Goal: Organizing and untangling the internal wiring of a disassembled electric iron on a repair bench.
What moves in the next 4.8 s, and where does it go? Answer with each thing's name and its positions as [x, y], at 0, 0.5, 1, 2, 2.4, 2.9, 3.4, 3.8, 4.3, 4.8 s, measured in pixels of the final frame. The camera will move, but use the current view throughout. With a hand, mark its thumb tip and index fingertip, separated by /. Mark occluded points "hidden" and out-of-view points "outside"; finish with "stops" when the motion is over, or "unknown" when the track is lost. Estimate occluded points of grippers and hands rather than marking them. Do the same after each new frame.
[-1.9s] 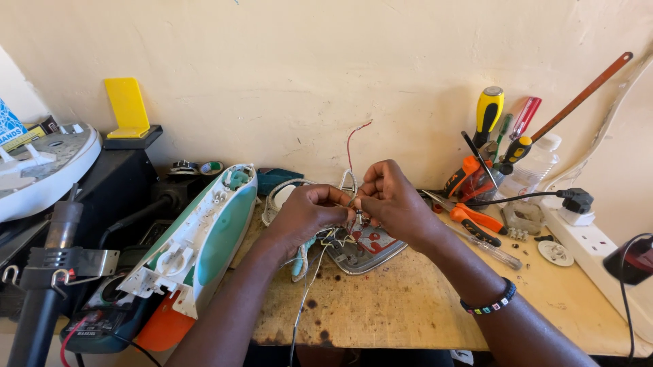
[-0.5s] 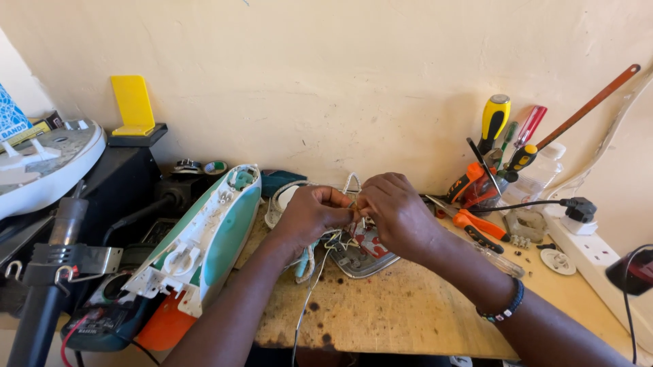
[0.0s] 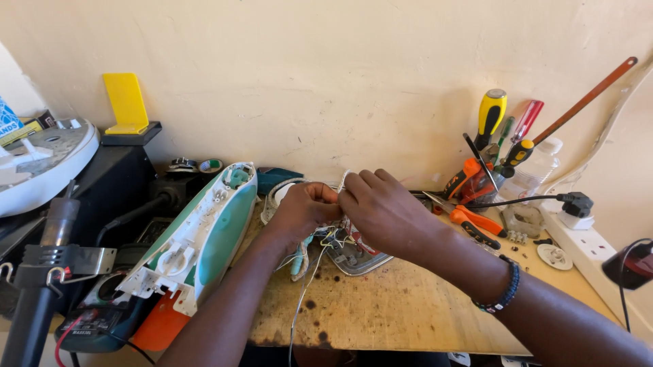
thin red wire: [396, 222] [440, 239] [354, 205] [354, 206] [437, 198] [359, 215] [429, 175] [419, 167] [361, 223] [361, 236]
left hand: [350, 210]/[343, 204] [359, 216]/[350, 207] [356, 212]/[351, 205] [351, 212]/[352, 205] [353, 213]/[354, 204] [355, 218]/[354, 207] [349, 211]/[347, 203] [348, 214]/[348, 207] [358, 233]/[358, 221] [352, 219]/[354, 215]
right hand: [354, 203]/[353, 207] [360, 206]/[362, 211] [360, 201]/[369, 205] [354, 199]/[363, 199] [352, 211]/[363, 214] [357, 211]/[359, 213] [353, 206]/[362, 212] [357, 209]/[359, 211] [370, 232]/[365, 233] [371, 253]/[366, 251]

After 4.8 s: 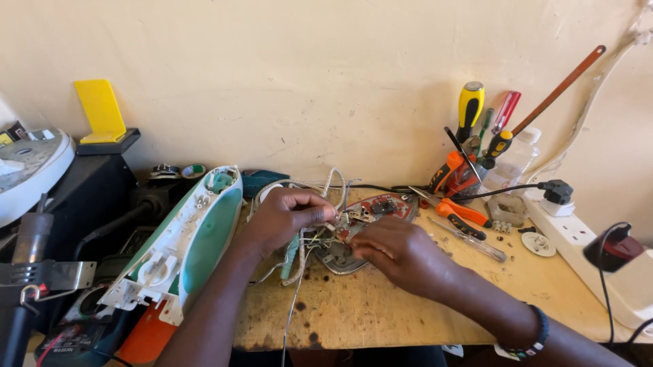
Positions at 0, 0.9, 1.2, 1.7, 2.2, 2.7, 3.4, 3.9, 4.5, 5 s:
thin red wire: [345, 233] [409, 248] [408, 263] [349, 218] [340, 229] [340, 212] [335, 213] [334, 206] stops
left hand: [335, 217]/[337, 212] [322, 199]/[325, 195] [343, 217]/[346, 209] [331, 203]/[332, 200] [324, 192]/[329, 195] [320, 189]/[325, 189] [324, 194]/[329, 191] [334, 198]/[334, 192] [332, 196]/[334, 189] [338, 203]/[335, 193]
right hand: [356, 250]/[350, 248] [412, 172]/[405, 177] [384, 172]/[376, 170] [356, 185]/[350, 186] [352, 177]/[344, 179] [354, 177]/[346, 180] [347, 194]/[338, 193] [339, 187]/[332, 185] [341, 181]/[334, 179] [341, 181]/[332, 178]

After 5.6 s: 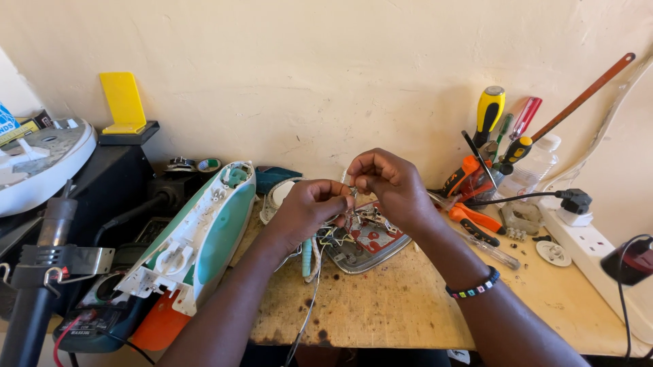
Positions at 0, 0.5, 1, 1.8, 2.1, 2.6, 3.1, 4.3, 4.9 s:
left hand: [352, 202]/[356, 199] [347, 197]/[350, 194] [349, 197]/[351, 196] [339, 191]/[346, 193] [339, 184]/[342, 185] [347, 197]/[343, 181] [342, 193]/[341, 180] [350, 198]/[346, 191] [351, 194]/[347, 192]
right hand: [357, 180]/[350, 172] [362, 183]/[355, 163] [353, 192]/[352, 168] [344, 191]/[352, 172] [352, 188]/[359, 167] [358, 185]/[353, 175] [354, 176]/[350, 178] [352, 182]/[343, 163] [356, 189]/[351, 184]

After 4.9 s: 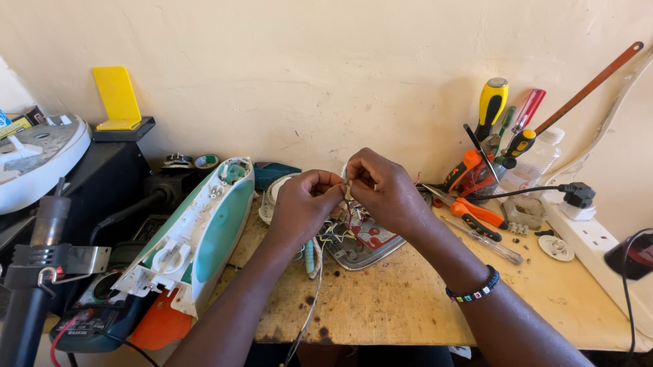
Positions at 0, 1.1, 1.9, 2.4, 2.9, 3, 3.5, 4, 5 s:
left hand: [350, 190]/[346, 188] [342, 197]/[345, 190] [341, 192]/[345, 186] [344, 191]/[347, 183] [340, 188]/[345, 183] [340, 188]/[345, 183] [343, 190]/[344, 183] [340, 188]/[341, 185] [331, 187]/[338, 186]
right hand: [355, 185]/[350, 180] [350, 187]/[355, 193] [355, 181]/[342, 178] [347, 182]/[352, 183] [361, 168]/[352, 160] [356, 175]/[344, 174] [344, 180]/[349, 185] [352, 180]/[348, 188] [340, 171]/[351, 188]

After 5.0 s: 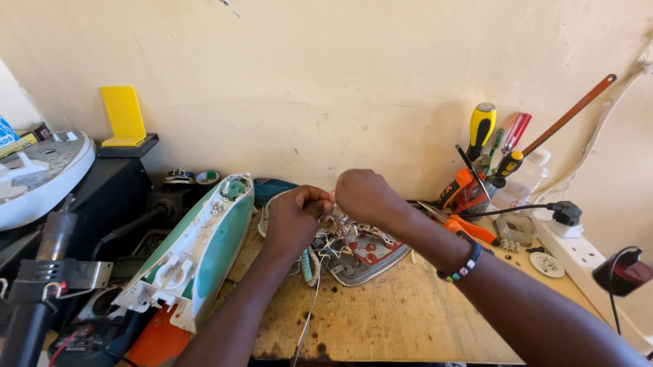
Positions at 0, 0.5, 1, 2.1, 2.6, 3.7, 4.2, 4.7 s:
thin red wire: [338, 221] [365, 212] [346, 208] [282, 173] [311, 177] stops
white braided power cord with plug: [266, 209] [266, 209] [266, 209] [266, 209] [266, 209] [320, 183] [353, 174] [401, 161]
left hand: [326, 203]/[332, 201] [325, 207]/[327, 200] [322, 198]/[314, 187] [309, 217]/[312, 217] [288, 219]/[288, 209] [319, 226]/[309, 216] [320, 224]/[318, 223] [308, 236]/[317, 231]
right hand: [335, 187]/[345, 204] [392, 206]/[379, 194] [356, 168]/[351, 157] [329, 205]/[322, 200] [361, 186]/[347, 169] [306, 151]/[306, 135] unknown

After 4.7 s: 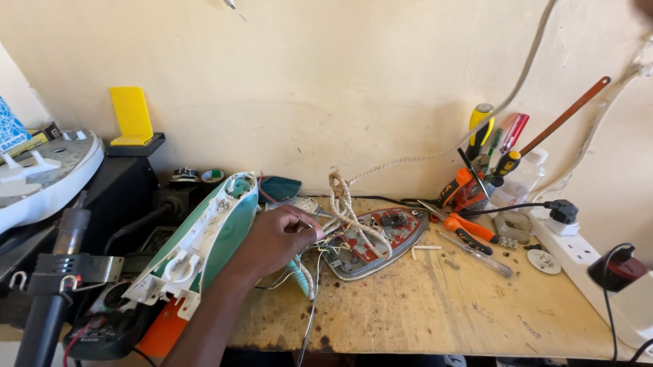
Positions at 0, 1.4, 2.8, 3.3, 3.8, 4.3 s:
white braided power cord with plug: [408, 160] [402, 122] [392, 171] [396, 187] [391, 229] [395, 231]
left hand: [315, 232]/[323, 228] [308, 240]/[330, 231] [312, 209]/[315, 214] [305, 236]/[306, 232] [329, 272]/[313, 250] [298, 273]/[297, 246]
right hand: [522, 31]/outside [493, 36]/[484, 47] [462, 91]/[462, 107] [469, 134]/[468, 144] [456, 161]/[459, 166] [484, 177]/[487, 164]

